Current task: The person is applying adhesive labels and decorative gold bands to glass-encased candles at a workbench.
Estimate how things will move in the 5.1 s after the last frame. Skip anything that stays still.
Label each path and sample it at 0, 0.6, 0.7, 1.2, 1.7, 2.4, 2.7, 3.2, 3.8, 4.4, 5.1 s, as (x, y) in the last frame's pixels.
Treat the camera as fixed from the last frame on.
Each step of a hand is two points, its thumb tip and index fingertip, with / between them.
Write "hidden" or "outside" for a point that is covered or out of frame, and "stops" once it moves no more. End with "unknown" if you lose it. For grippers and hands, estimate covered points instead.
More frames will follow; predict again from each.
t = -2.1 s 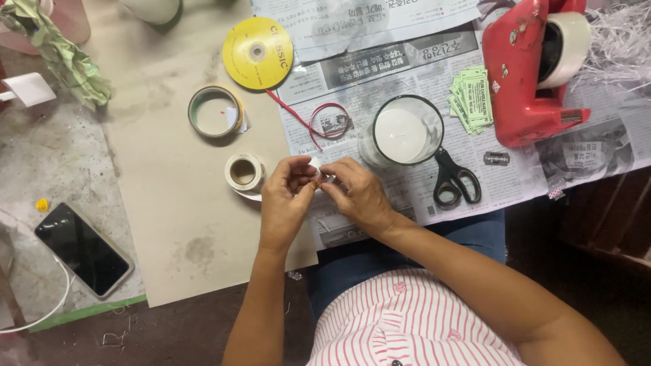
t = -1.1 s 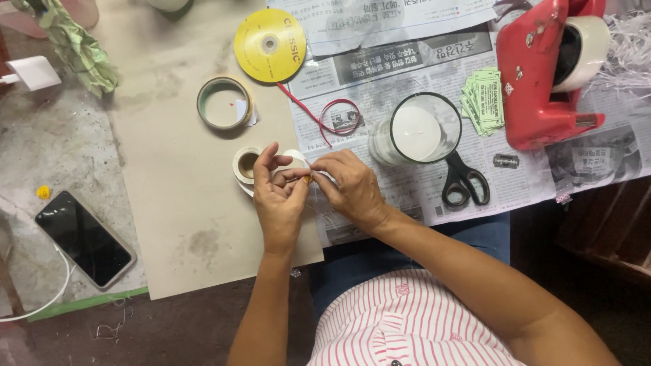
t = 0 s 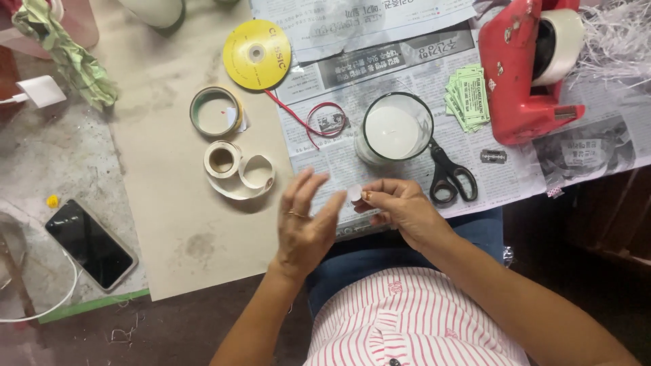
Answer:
white candle in clear glass: (395, 130) (395, 130) (395, 130) (401, 121) (421, 167) (423, 173) (428, 144) (407, 136) (410, 135) stops
gold tape roll: (216, 113) (216, 113) (216, 113) (216, 113) (216, 113) (216, 113) (216, 113) (216, 113) (215, 101) (377, 208) (403, 225)
small round reddish sticker: (359, 202) (386, 203) (390, 203) (479, 174) (443, 149) (433, 162) hidden hidden hidden hidden hidden
left hand: (337, 200)/(346, 195) (382, 210)/(380, 204) (388, 211)/(385, 204) (420, 165)/(384, 94) (399, 131)/(427, 120) (404, 145)/(421, 124) (424, 166)/(420, 109) (274, 134)/(273, 123) (222, 122)/(222, 118) (349, 209)/(361, 203) (382, 225)/(394, 219)
right hand: (363, 196)/(359, 196) (396, 207)/(391, 199) (400, 206)/(396, 203) (493, 183)/(491, 178) (457, 145)/(449, 148) (439, 161)/(452, 147) (409, 183)/(436, 117) (387, 173)/(428, 111) (389, 172)/(428, 110) (439, 197)/(426, 184) (433, 220)/(413, 213)

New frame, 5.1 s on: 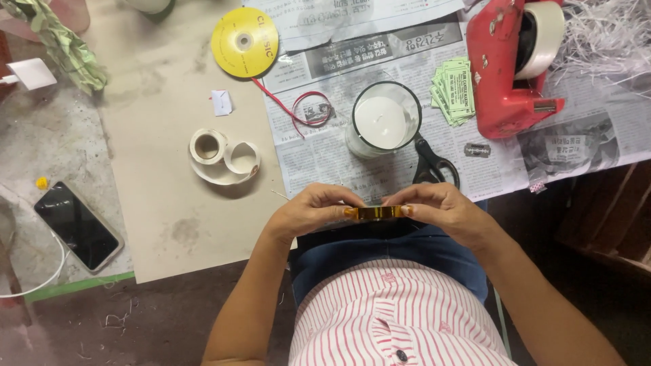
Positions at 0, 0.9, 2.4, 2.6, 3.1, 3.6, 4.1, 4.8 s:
gold tape roll: (374, 211) (384, 211) (393, 196) (392, 195) (391, 205) (396, 204) (393, 201) (384, 200)
left hand: (354, 211)/(367, 205) (368, 210)/(379, 203) (393, 209)/(392, 207) (393, 210)/(390, 209) (383, 203)/(380, 203) (389, 208)/(387, 209) (390, 205)/(389, 205) (398, 221)/(401, 211)
right hand: (404, 208)/(387, 200) (398, 211)/(389, 206) (419, 190)/(413, 185) (416, 189)/(411, 187) (411, 202)/(407, 202) (418, 194)/(406, 186) (402, 200)/(399, 190) (412, 184)/(410, 182)

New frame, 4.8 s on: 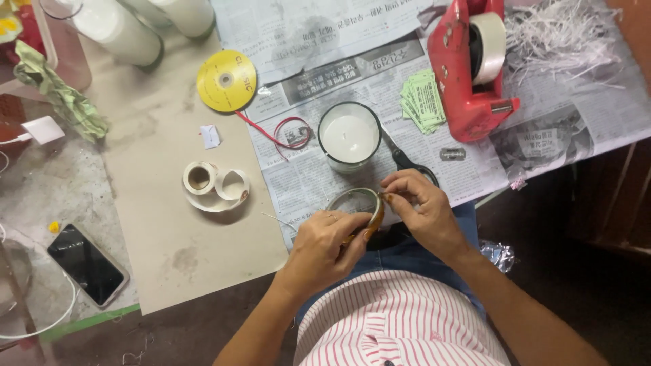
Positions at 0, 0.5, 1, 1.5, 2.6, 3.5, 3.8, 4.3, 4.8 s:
gold tape roll: (355, 213) (306, 186) (257, 163) (258, 159) (261, 156) stops
left hand: (372, 232)/(374, 222) (337, 209)/(321, 216) (285, 187)/(276, 189) (287, 183)/(279, 183) (289, 180)/(282, 180) (288, 176)/(283, 177) stops
right hand: (388, 195)/(386, 194) (382, 180)/(381, 179) (402, 167)/(401, 168) (400, 166)/(400, 165) (401, 157)/(403, 154) (392, 140)/(393, 139) (386, 135)/(387, 134) (395, 149)/(387, 138) (391, 158)/(383, 126)

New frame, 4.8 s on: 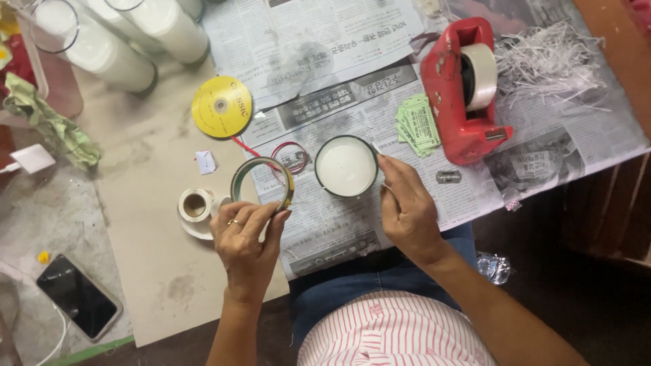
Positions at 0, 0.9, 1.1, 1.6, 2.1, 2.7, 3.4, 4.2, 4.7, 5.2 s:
white candle in clear glass: (346, 168) (350, 172) (354, 173) (343, 159) (336, 149) (337, 156) (343, 163) (354, 157) (361, 152) (359, 138)
gold tape roll: (261, 185) (274, 142) (281, 143) (266, 156) (258, 174) (276, 209) (245, 176) (286, 129) (296, 154) (296, 134)
small round reddish sticker: hidden hidden hidden hidden (350, 145) (352, 160) (359, 168) hidden hidden hidden
left hand: (284, 208)/(279, 205) (296, 168)/(290, 169) (303, 169)/(295, 169) (293, 171)/(282, 173) (290, 178)/(281, 186) (318, 219)/(305, 229) (274, 184)/(262, 189) (311, 146)/(299, 148) (328, 163)/(312, 171) (327, 132)/(314, 144)
right hand: (388, 186)/(380, 156) (343, 202)/(369, 134) (350, 206)/(369, 134) (332, 173)/(344, 109) (314, 150)/(345, 95) (313, 162)/(350, 105) (319, 175)/(355, 114) (341, 185)/(360, 119) (368, 189)/(364, 118) (331, 151)/(379, 94)

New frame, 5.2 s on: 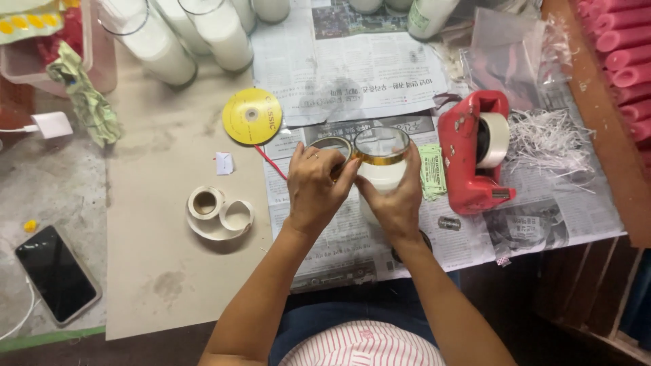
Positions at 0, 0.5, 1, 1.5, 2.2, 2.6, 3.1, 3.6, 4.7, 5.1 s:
white candle in clear glass: (382, 173) (396, 211) (415, 234) (410, 198) (424, 229) (431, 251) (439, 280) (420, 272) (377, 198) (375, 187)
gold tape roll: (330, 158) (332, 185) (317, 187) (332, 249) (308, 208) (327, 202) (362, 211) (368, 204) (331, 169) (325, 170)
left hand: (358, 162)/(344, 170) (356, 198)/(334, 204) (340, 200)/(318, 207) (375, 279)/(340, 291) (325, 226)/(308, 236) (345, 220)/(328, 226) (381, 229)/(359, 232) (382, 225)/(364, 223) (346, 190)/(333, 188) (345, 182)/(332, 186)
right hand: (354, 179)/(409, 138) (377, 215)/(411, 163) (413, 242)/(418, 184) (389, 195)/(439, 156) (411, 239)/(436, 179) (425, 272)/(436, 195) (437, 297)/(427, 211) (447, 321)/(408, 215) (396, 222)/(375, 173) (401, 197)/(391, 160)

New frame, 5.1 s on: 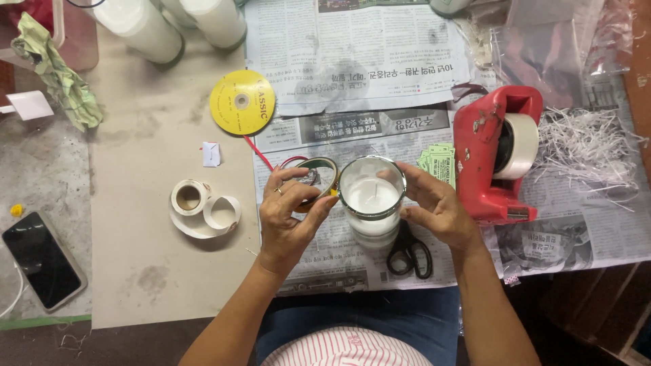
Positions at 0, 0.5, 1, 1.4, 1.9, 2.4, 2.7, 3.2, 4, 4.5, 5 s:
white candle in clear glass: (372, 200) (376, 192) (398, 230) (417, 258) (410, 293) (394, 313) (375, 277) (353, 219) (376, 180) (396, 205) (419, 267)
gold tape roll: (312, 182) (314, 184) (326, 220) (288, 215) (320, 215) (334, 228) (323, 209) (301, 172) (313, 148) (301, 162) (297, 184)
left hand: (335, 198)/(320, 201) (340, 193)/(325, 200) (350, 240)/(330, 242) (315, 237)/(295, 242) (343, 240)/(323, 241) (350, 255)/(334, 250) (335, 245)/(320, 236) (315, 210)/(306, 197) (344, 165)/(326, 171) (329, 198)/(304, 201) (321, 211)/(303, 212)
right hand: (400, 215)/(394, 170) (345, 228)/(401, 163) (375, 246)/(415, 182) (407, 273)/(445, 206) (427, 320)/(426, 229) (408, 357)/(384, 242) (389, 329)/(363, 222) (369, 252)/(340, 185) (376, 216)/(390, 149) (372, 220)/(406, 158) (408, 290)/(428, 216)

